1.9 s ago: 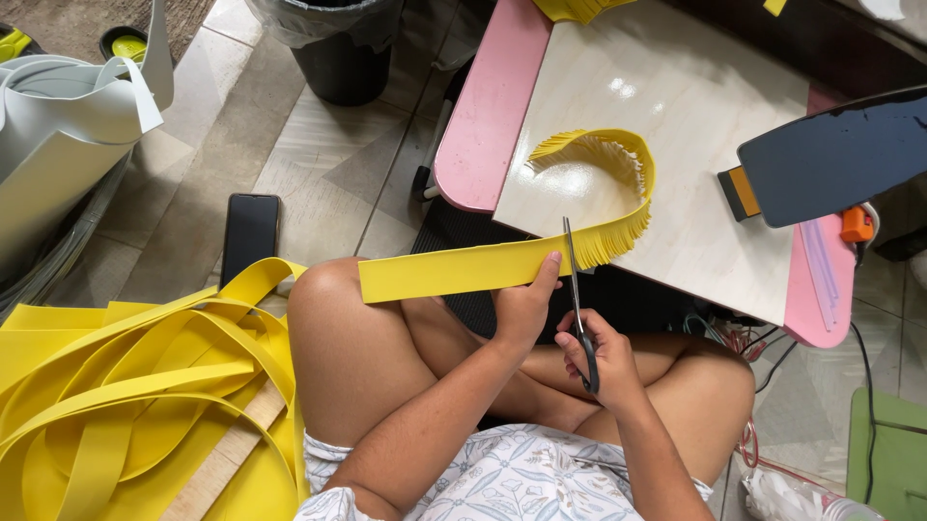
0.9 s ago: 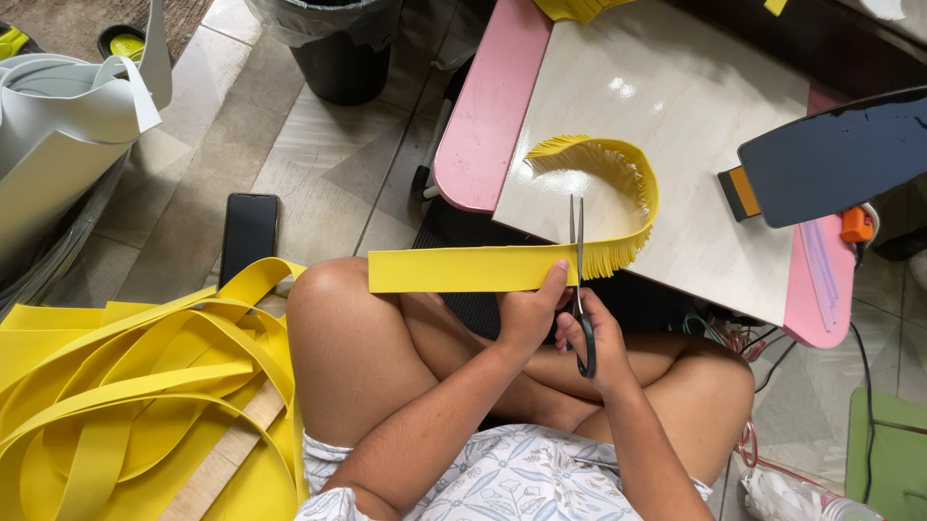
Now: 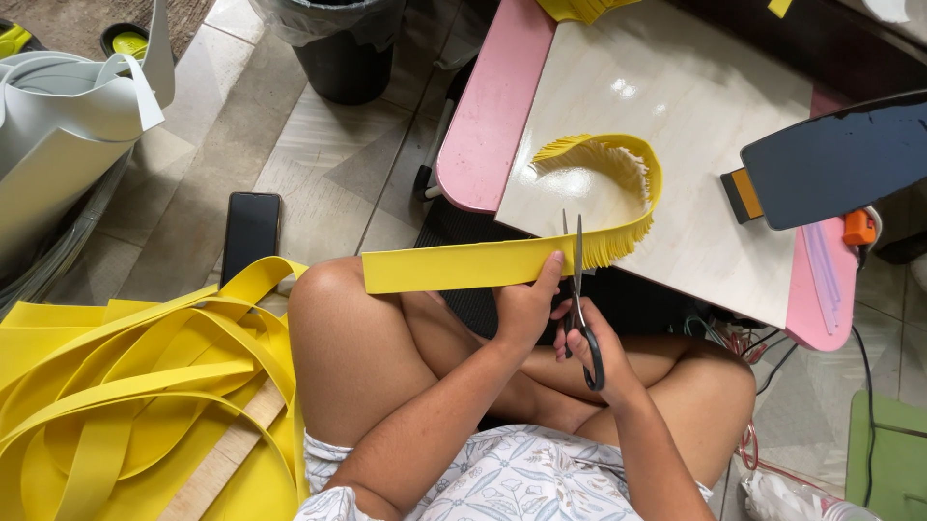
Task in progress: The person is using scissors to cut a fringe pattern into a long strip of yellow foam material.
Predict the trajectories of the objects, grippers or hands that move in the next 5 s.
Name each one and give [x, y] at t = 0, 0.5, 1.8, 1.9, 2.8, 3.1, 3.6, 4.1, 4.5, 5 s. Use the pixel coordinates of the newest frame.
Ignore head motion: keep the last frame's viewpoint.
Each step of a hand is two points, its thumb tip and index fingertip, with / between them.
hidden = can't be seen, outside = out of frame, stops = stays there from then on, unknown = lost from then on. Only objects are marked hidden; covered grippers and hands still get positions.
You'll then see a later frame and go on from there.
right hand: [570, 329]/[555, 315] [556, 329]/[553, 322] [552, 329]/[555, 324] [553, 330]/[553, 323] [547, 334]/[553, 322] [549, 331]/[554, 324] [549, 331]/[554, 326] [563, 341]/[556, 325] [554, 331]/[556, 327] [550, 329]/[555, 324]

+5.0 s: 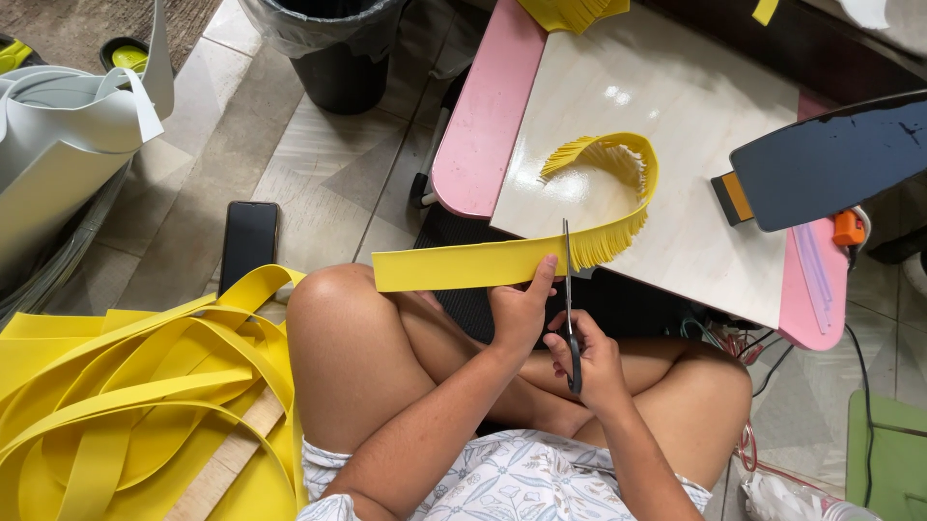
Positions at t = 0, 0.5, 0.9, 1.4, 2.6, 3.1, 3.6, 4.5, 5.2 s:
right hand: [547, 334]/[552, 329] [547, 334]/[553, 325] [552, 337]/[555, 323] [551, 339]/[554, 325] [566, 348]/[553, 326] [557, 339]/[556, 330] stops

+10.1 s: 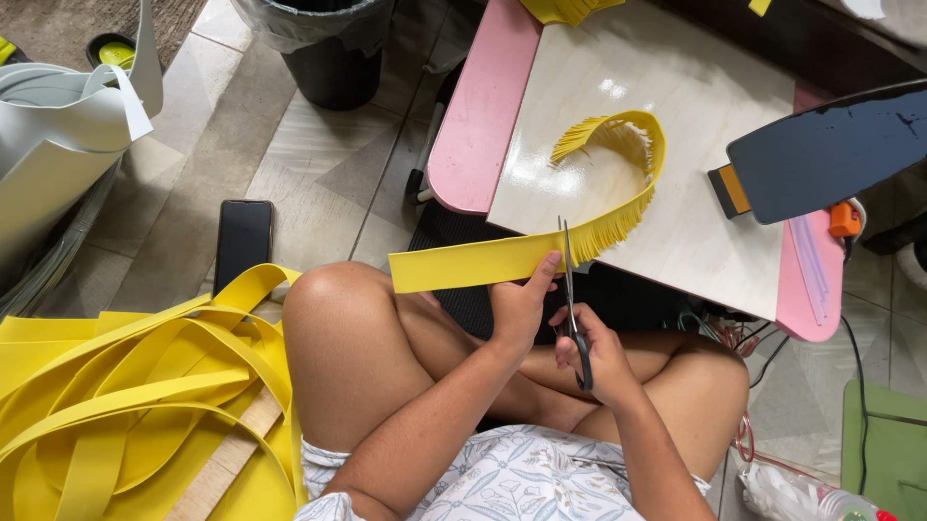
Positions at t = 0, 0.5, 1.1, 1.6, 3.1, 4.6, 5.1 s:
partly fringed yellow foam strip: [592, 237] [589, 236] [592, 237] [594, 237] [599, 239] [662, 247] [679, 254]
black-handled scissors: [571, 305] [570, 303] [570, 305] [570, 306] [569, 306] [636, 319] [650, 322]
left hand: [558, 258]/[545, 253] [557, 257]/[543, 253] [557, 258]/[543, 254] [557, 258]/[543, 254] [558, 257]/[546, 252] [633, 283]/[625, 279] [649, 279]/[631, 260]
right hand: [555, 337]/[555, 324] [551, 336]/[556, 328] [552, 335]/[556, 330] [551, 336]/[555, 331] [548, 339]/[554, 331] [614, 360]/[605, 322] [633, 350]/[622, 321]

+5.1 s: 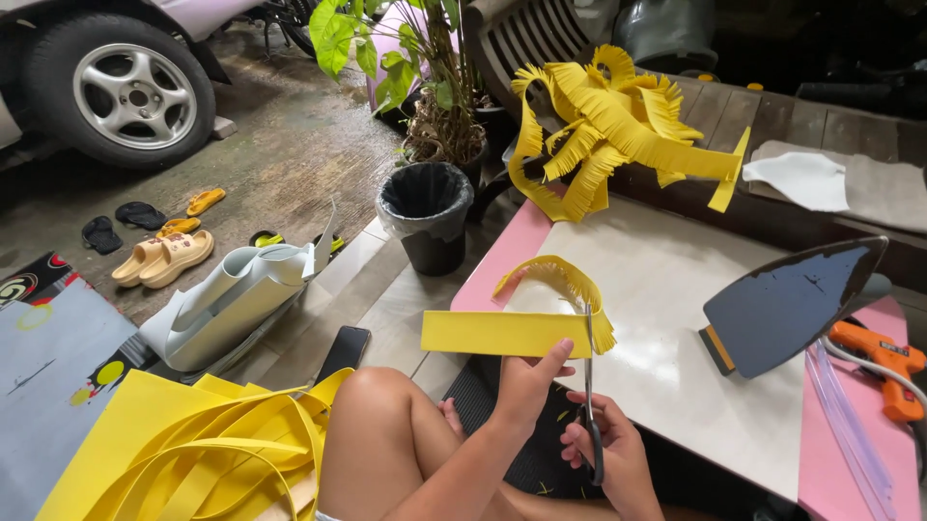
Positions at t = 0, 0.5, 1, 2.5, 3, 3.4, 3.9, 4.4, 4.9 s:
partly fringed yellow foam strip: [597, 330] [604, 315] [620, 321] [617, 315] [610, 316] [607, 317] stops
black-handled scissors: [589, 397] [589, 375] [590, 375] [575, 362] [572, 363] stops
left hand: [566, 345]/[563, 332] [565, 341]/[569, 335] [581, 344]/[582, 334] [570, 343]/[575, 327] [559, 343]/[571, 330] [555, 340]/[562, 321] [552, 335]/[560, 319] [541, 335]/[552, 313] [540, 333]/[549, 313]
right hand: [567, 417]/[570, 395] [556, 416]/[576, 373] [561, 408]/[574, 373] [550, 393]/[563, 363] stops

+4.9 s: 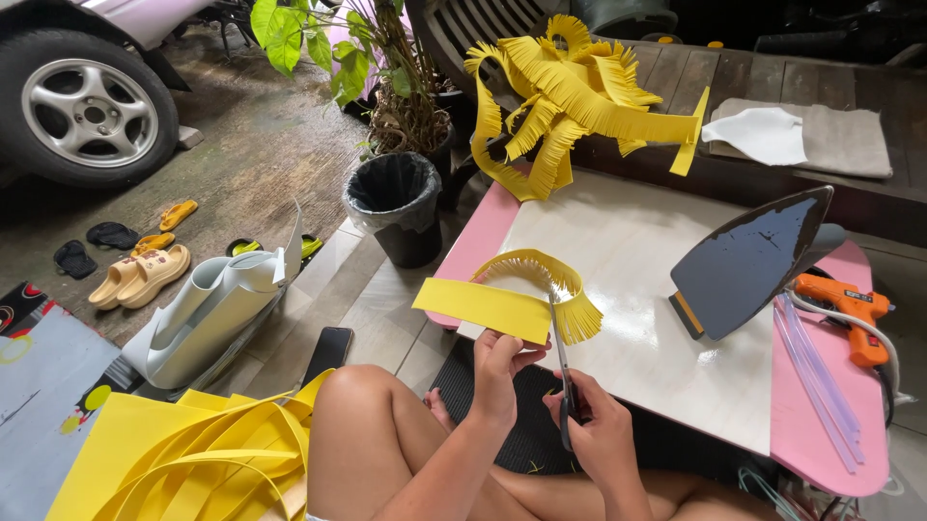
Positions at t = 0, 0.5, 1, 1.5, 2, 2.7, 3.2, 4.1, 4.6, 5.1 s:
left hand: [517, 340]/[529, 323] [521, 338]/[535, 328] [522, 340]/[536, 334] [525, 340]/[539, 334] [531, 340]/[545, 336] [528, 340]/[542, 333] [535, 339]/[531, 318] [525, 350]/[508, 285] stops

